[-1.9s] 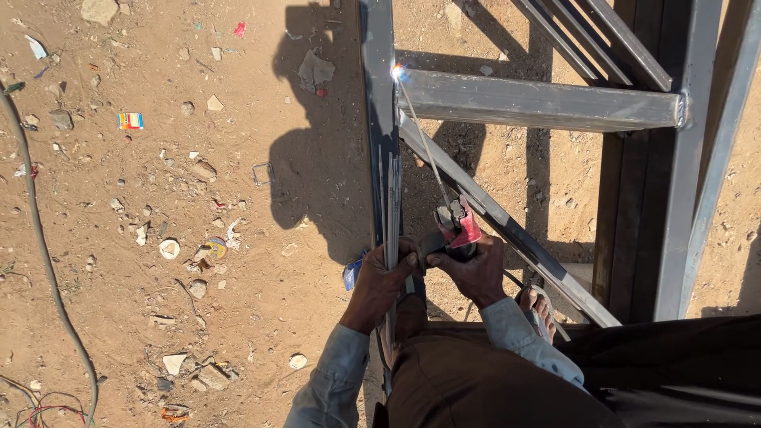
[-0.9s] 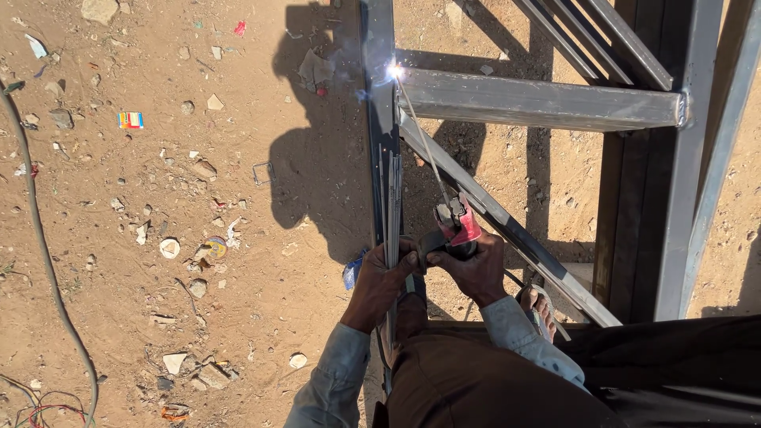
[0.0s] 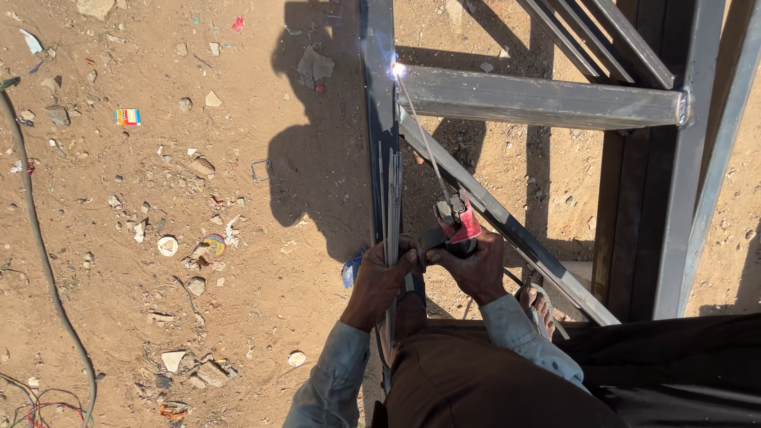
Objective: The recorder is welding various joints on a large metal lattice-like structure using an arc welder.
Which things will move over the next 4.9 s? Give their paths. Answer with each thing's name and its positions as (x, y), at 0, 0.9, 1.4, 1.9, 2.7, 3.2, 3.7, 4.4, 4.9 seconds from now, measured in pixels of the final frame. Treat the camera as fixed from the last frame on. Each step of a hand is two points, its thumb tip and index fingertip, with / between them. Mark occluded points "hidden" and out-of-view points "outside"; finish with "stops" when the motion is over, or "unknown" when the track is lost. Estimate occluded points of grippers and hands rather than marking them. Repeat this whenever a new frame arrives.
right hand: (428, 256)/(442, 228) (426, 253)/(442, 223) (426, 250)/(441, 226) (427, 251)/(443, 229) (427, 249)/(440, 224) (426, 252)/(442, 223) (426, 249)/(442, 223) (428, 247)/(446, 215) (429, 246)/(445, 209)

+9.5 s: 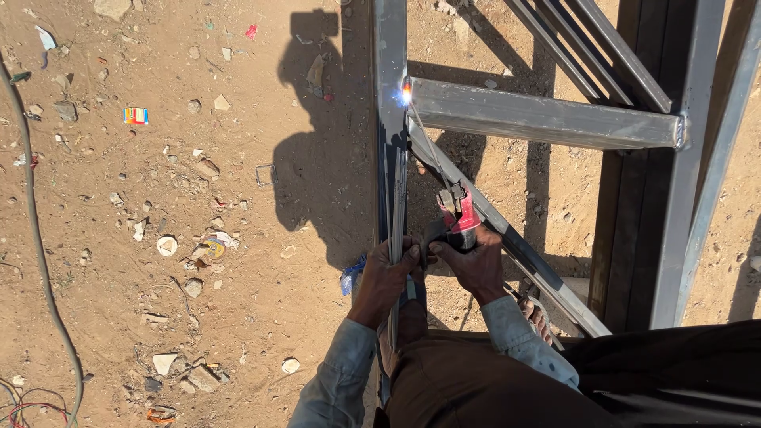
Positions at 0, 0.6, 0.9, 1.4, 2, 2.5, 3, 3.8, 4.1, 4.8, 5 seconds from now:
right hand: (430, 247)/(447, 229) (428, 248)/(446, 217) (427, 248)/(444, 215) (426, 247)/(443, 216) (425, 249)/(443, 214) (426, 248)/(442, 215) (426, 248)/(441, 218) (426, 248)/(442, 217) (427, 248)/(441, 228) (427, 247)/(439, 232) (428, 246)/(441, 237)

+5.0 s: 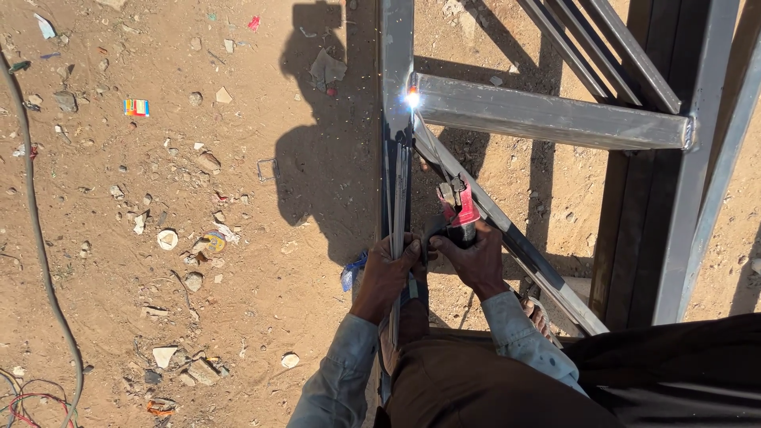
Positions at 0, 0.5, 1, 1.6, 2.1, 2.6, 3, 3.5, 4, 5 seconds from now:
left hand: (419, 241)/(424, 244) (418, 242)/(422, 246) (417, 242)/(422, 245) (417, 241)/(424, 244) (419, 239)/(425, 241) (334, 101)/(348, 124) outside/(340, 2) outside (283, 12)/(261, 30) (457, 103)/(436, 109)
right hand: (431, 241)/(444, 232) (429, 240)/(440, 222) (429, 241)/(443, 231) (429, 240)/(442, 229) (432, 236)/(445, 230) (562, 177)/(599, 181) (733, 150)/outside outside (672, 332)/(697, 313) outside

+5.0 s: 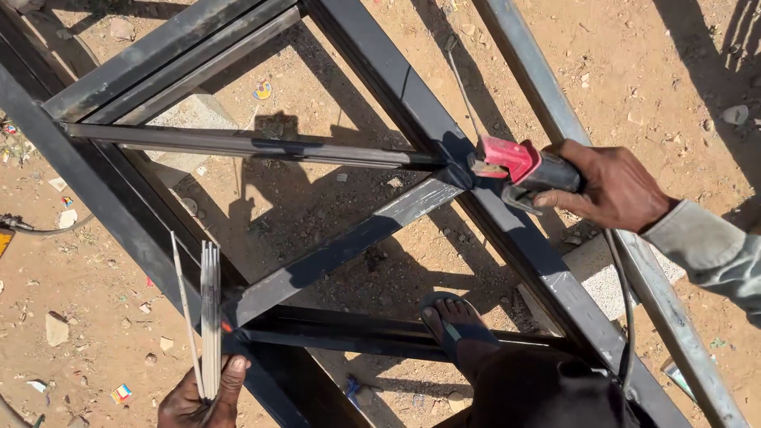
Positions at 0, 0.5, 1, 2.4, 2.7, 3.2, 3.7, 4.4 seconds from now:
left hand: (241, 362)/(240, 364) (298, 354)/(288, 349) (268, 390)/(275, 402) (274, 164)/(287, 191) (222, 201)/(219, 223) (255, 370)/(254, 385) (274, 363)/(273, 368) (277, 364)/(277, 376)
right hand: (541, 201)/(546, 157) (488, 261)/(495, 227) (510, 347)/(519, 316) (488, 226)/(496, 208) (485, 232)/(497, 207) (472, 224)/(492, 198) stops

